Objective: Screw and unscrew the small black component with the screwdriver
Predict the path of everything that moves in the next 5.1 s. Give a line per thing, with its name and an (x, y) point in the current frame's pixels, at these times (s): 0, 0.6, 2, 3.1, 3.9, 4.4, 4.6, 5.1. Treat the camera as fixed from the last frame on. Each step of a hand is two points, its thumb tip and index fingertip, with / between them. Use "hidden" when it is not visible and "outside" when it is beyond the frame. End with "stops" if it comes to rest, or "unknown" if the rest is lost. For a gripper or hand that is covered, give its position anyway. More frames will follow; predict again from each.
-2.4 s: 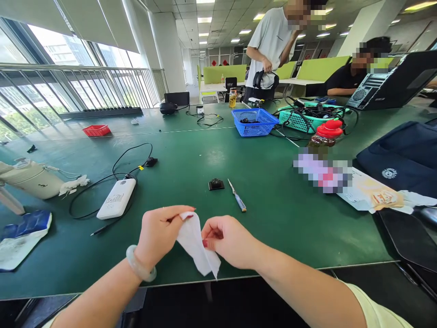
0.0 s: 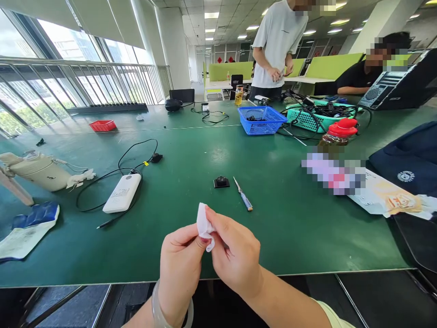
white tissue: (205, 225) (213, 190) (213, 181) (222, 186) (228, 180) (213, 170) (219, 170) (221, 177)
left hand: (218, 234)/(212, 228) (209, 187)/(210, 189) (191, 160)/(199, 152) (185, 162)/(194, 148) (192, 170)/(191, 146) (169, 158)/(184, 146) (169, 158)/(183, 144) (172, 161)/(184, 144)
right hand: (214, 227)/(201, 206) (224, 185)/(209, 177) (218, 183)/(208, 177) (218, 177)/(209, 179) (230, 170)/(218, 168) (220, 175)/(208, 171) (221, 172)/(210, 169) (225, 172)/(212, 168)

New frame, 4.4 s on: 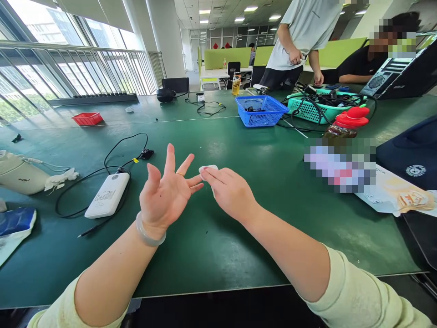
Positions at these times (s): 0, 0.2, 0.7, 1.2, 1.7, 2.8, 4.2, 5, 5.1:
white tissue: (208, 169) (215, 169) (217, 177) (209, 174) (200, 180) (203, 176) hidden hidden hidden
screwdriver with clear blue handle: hidden hidden hidden hidden hidden hidden (244, 195) (237, 170) (236, 164)
left hand: (150, 158)/(172, 142) (149, 159)/(171, 139) (153, 164)/(171, 140) (158, 160)/(213, 161) (205, 181)/(212, 166) (210, 175)/(209, 173) (207, 178)/(208, 185) (218, 186)/(216, 173) (217, 186)/(215, 178)
right hand: (216, 176)/(201, 171) (217, 172)/(204, 167) (221, 172)/(206, 167) (218, 166)/(205, 166) (202, 178)/(195, 173) (211, 178)/(200, 168) (367, 171)/(353, 172) (239, 177)/(238, 179) (242, 156)/(245, 159)

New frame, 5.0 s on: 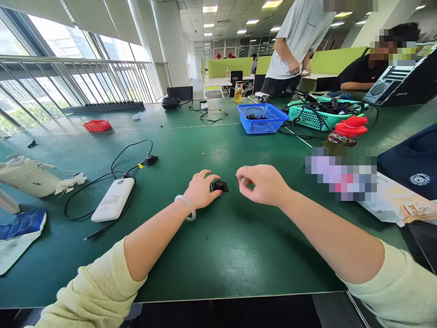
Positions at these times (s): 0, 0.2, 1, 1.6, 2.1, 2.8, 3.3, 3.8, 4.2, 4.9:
screwdriver with clear blue handle: (238, 177) (236, 171) (229, 192) (239, 186) (234, 204) (228, 206) (239, 193) (236, 200) (226, 215) (220, 221)
right hand: (240, 184)/(239, 185) (243, 164)/(246, 167) (219, 194)/(230, 197) (232, 178)/(237, 195) (224, 202)/(229, 208) (220, 203)/(229, 209) (232, 187)/(240, 196) (228, 195)/(234, 204) (212, 222)/(228, 221) (211, 223)/(223, 226)

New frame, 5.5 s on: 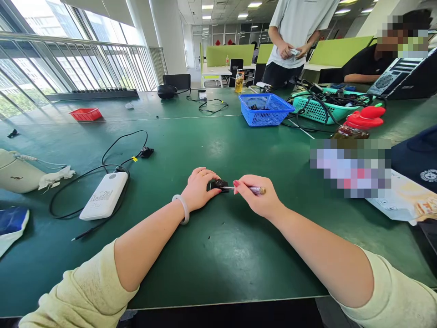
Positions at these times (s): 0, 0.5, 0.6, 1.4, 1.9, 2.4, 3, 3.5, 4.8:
screwdriver with clear blue handle: (246, 189) (249, 190) (249, 190) (252, 182) (250, 171) (251, 172) (249, 172) stops
right hand: (234, 182)/(238, 198) (238, 187)/(244, 191) (238, 187)/(245, 191) (242, 184)/(246, 186) (255, 161)/(250, 171) (254, 161)/(253, 171) (252, 165)/(256, 170) (251, 162)/(255, 170) (248, 160)/(247, 168)

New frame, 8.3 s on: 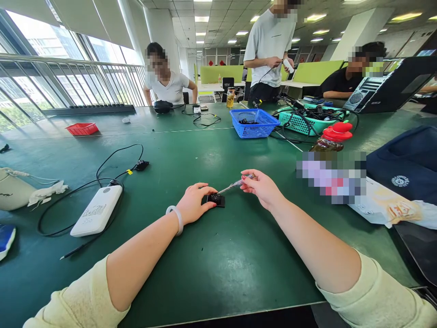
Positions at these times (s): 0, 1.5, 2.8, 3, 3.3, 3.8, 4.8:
screwdriver with clear blue handle: (237, 184) (236, 183) (240, 184) (233, 191) (232, 190) (229, 193) (219, 200)
right hand: (240, 178)/(242, 175) (241, 177)/(244, 177) (244, 173)/(244, 175) (234, 185)/(234, 186) (234, 187)/(230, 182) (236, 192)/(222, 191) (223, 199)/(211, 198)

